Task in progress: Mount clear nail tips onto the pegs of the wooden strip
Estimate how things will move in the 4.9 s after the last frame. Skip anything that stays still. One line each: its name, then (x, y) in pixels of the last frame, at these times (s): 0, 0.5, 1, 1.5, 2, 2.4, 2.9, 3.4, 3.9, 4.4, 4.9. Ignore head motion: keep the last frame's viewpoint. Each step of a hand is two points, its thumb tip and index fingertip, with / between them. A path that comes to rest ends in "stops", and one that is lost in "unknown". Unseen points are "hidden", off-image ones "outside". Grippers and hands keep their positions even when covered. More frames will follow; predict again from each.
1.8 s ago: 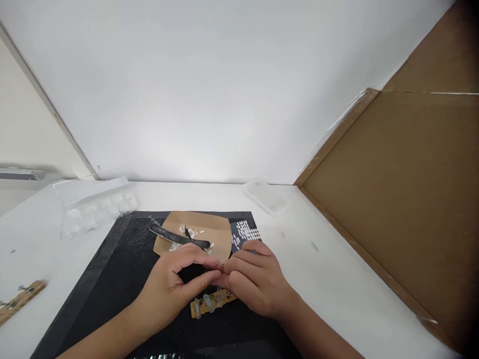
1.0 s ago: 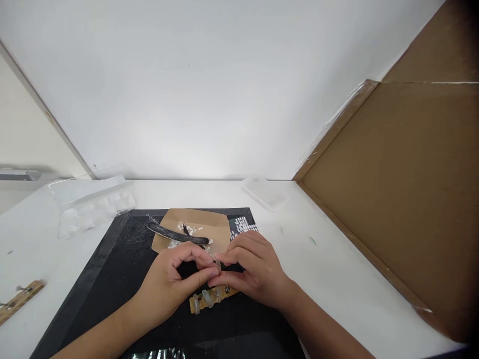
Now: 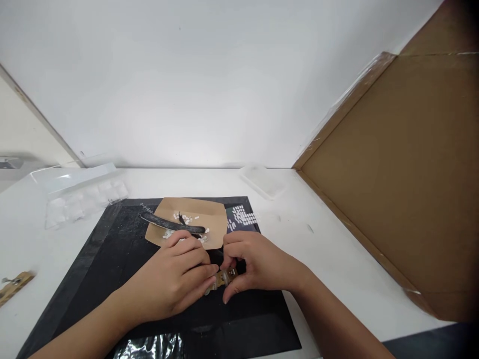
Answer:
black nail file: (172, 224) (172, 224) (172, 224) (172, 224) (172, 224) (170, 230) (169, 226) (166, 224) (187, 231) (196, 239) (192, 241)
brown paper tray with scraps: (188, 221) (188, 221) (188, 221) (188, 221) (188, 221) (185, 221) (183, 221) (183, 222) (175, 221) stops
clear nail tip: hidden hidden hidden hidden hidden hidden (227, 245) (223, 243) (226, 227) (213, 227) (208, 232)
left hand: (211, 276)/(219, 271) (213, 282)/(216, 281) (212, 279)/(216, 279) (205, 263)/(210, 263) (178, 227)/(186, 207) (178, 226)/(181, 211) (172, 221)/(177, 216) (172, 225)/(175, 222) (188, 231)/(192, 228) (202, 241)/(208, 231) (199, 240)/(204, 238)
right hand: (223, 307)/(228, 273) (224, 304)/(228, 272) (224, 306)/(227, 272) (227, 310)/(227, 267) (225, 254)/(222, 250) (219, 256)/(212, 250) (224, 245)/(231, 243) (223, 244)/(223, 239) (229, 223)/(230, 230) (218, 226)/(218, 232) (211, 233)/(212, 237)

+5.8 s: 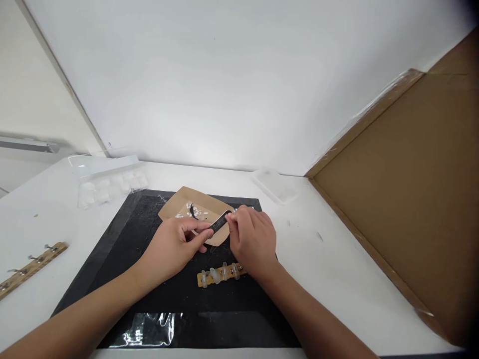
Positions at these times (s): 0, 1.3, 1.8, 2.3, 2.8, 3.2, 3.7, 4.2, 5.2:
black nail file: (209, 230) (209, 228) (211, 228) (204, 219) (216, 230) (215, 229) (189, 203) (172, 208) (172, 208)
clear nail tip: (227, 216) (222, 219) (225, 222) (235, 222) (230, 224) (227, 226) (238, 216) (221, 231) (230, 252)
left hand: (213, 232)/(213, 233) (212, 230)/(213, 234) (214, 229)/(217, 232) (214, 226)/(212, 219) (218, 231)/(218, 251) (216, 231)/(216, 252) (192, 209)/(194, 200) (212, 228)/(223, 226) (227, 252)/(227, 249)
right hand: (226, 219)/(229, 232) (224, 221)/(228, 236) (230, 219)/(232, 231) (240, 219)/(241, 226) (235, 224)/(235, 230) (232, 225)/(233, 233) (242, 216)/(244, 223) (227, 232)/(232, 236) (218, 264)/(238, 249)

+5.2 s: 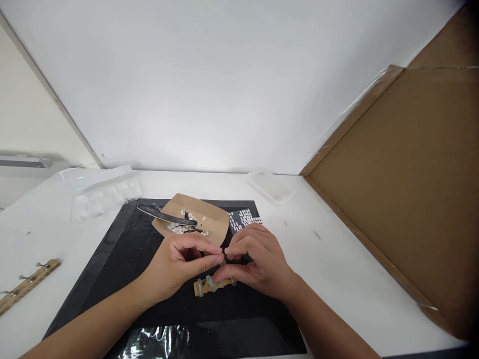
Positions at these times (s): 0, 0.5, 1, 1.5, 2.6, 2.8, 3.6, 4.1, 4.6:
clear nail tip: (224, 258) (222, 261) (243, 261) (244, 271) (241, 275) stops
left hand: (221, 259)/(221, 255) (222, 258)/(201, 257) (198, 235)/(210, 250) (192, 244)/(193, 246) (196, 247)/(202, 251) (196, 246)/(203, 250) (198, 242)/(202, 244) (201, 247)/(198, 247) (202, 238)/(201, 231)
right hand: (213, 272)/(232, 255) (211, 283)/(222, 251) (239, 281)/(252, 258) (244, 294)/(272, 256) (237, 295)/(242, 275) (238, 294)/(244, 276) (238, 288)/(246, 279) (239, 304)/(242, 266) (252, 245)/(248, 253)

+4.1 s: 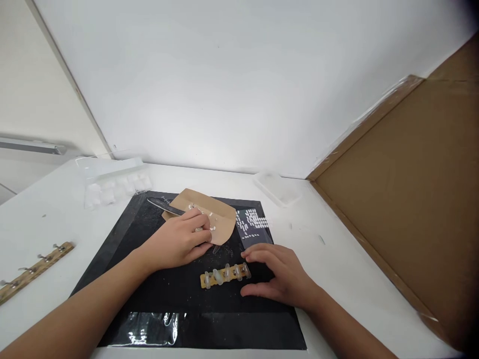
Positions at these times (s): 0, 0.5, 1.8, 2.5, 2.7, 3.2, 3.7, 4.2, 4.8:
left hand: (210, 241)/(206, 241) (212, 232)/(210, 226) (227, 299)/(223, 267) (225, 310)/(219, 268) (225, 306)/(217, 269) (224, 292)/(210, 277) (224, 292)/(210, 278) (224, 296)/(213, 278) (228, 306)/(225, 266)
right hand: (245, 298)/(249, 262) (260, 243)/(255, 251) (234, 247)/(234, 247) (225, 297)/(228, 262) (223, 289)/(229, 265) (224, 282)/(229, 268) (225, 284)/(228, 269) (228, 280)/(230, 265) (231, 283)/(233, 263)

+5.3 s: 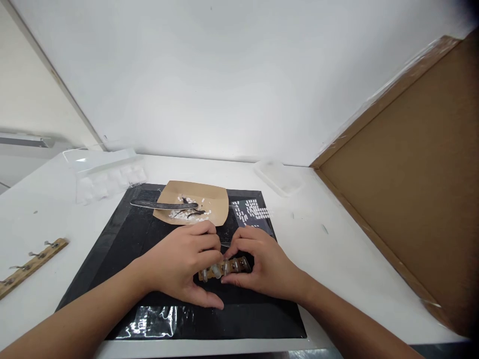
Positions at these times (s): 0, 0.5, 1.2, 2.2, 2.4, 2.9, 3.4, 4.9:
left hand: (225, 310)/(221, 266) (226, 300)/(225, 270) (231, 289)/(221, 275) (234, 288)/(221, 274) (234, 291)/(221, 274) (233, 290)/(221, 273) (234, 286)/(225, 271) (208, 235)/(229, 211)
right hand: (223, 283)/(227, 261) (222, 280)/(228, 261) (226, 273)/(235, 264) (227, 272)/(236, 264) (227, 272)/(236, 265) (229, 272)/(233, 263) (233, 272)/(233, 263) (237, 276)/(228, 257)

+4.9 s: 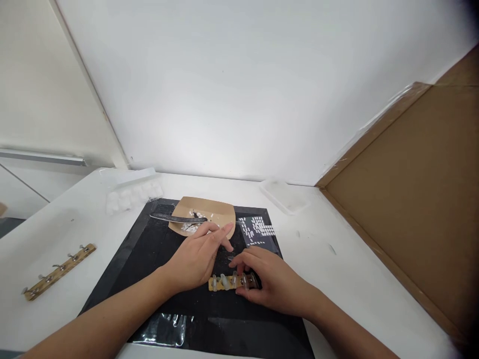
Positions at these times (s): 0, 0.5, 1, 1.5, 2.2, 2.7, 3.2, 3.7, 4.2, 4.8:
left hand: (217, 246)/(236, 225) (221, 250)/(234, 224) (223, 253)/(231, 251) (225, 267)/(239, 265) (223, 265)/(248, 251) (225, 266)/(244, 257) (225, 263)/(242, 255) (225, 261)/(239, 253) stops
right hand: (244, 292)/(235, 271) (244, 292)/(235, 272) (242, 293)/(235, 273) (240, 295)/(241, 276) (239, 296)/(235, 274) (280, 258)/(281, 258) (312, 268)/(295, 253) (303, 264)/(294, 255) (305, 265)/(292, 273) (297, 264)/(290, 272)

